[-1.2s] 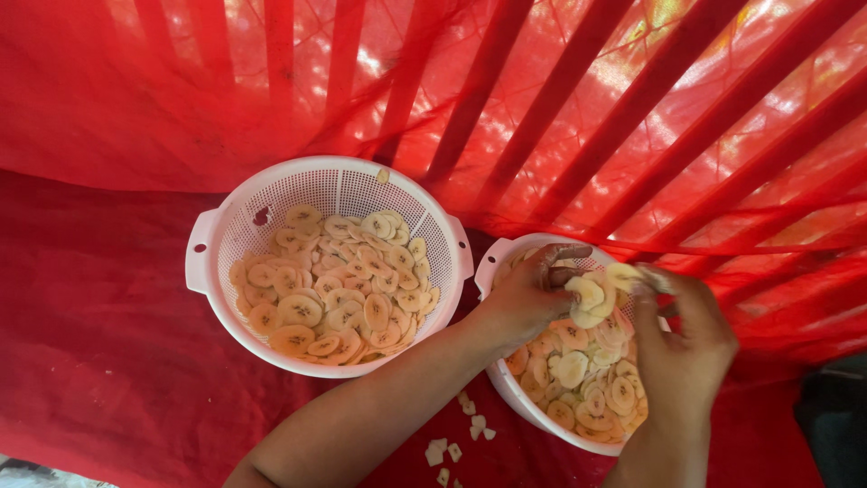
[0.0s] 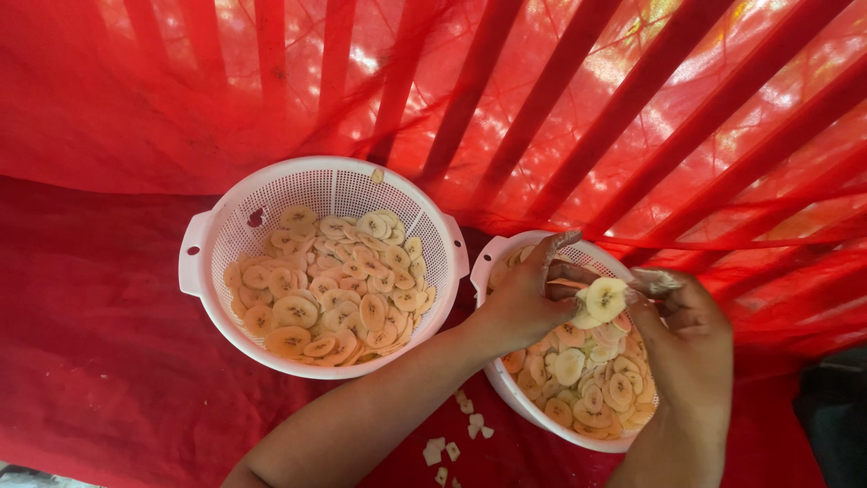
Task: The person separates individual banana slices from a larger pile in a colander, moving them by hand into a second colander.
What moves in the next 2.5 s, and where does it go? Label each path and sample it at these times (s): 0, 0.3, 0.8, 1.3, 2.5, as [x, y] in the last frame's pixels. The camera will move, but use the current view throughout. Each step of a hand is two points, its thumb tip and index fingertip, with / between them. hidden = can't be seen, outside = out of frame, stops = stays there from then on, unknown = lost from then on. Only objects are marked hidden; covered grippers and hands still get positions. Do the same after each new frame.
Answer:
pale round banana slice: [604, 297] [643, 292] [647, 289] hidden hidden
small bunch of banana slices: hidden hidden hidden [361, 252] [382, 221]
left hand: [577, 306]/[579, 236] [571, 292]/[568, 229] [587, 274]/[576, 220] [354, 274]/[354, 246] [384, 204]/[389, 191]
right hand: [628, 296]/[638, 275] [674, 298]/[690, 280] [671, 291]/[676, 275] [697, 292]/[701, 273] [635, 293]/[641, 271]

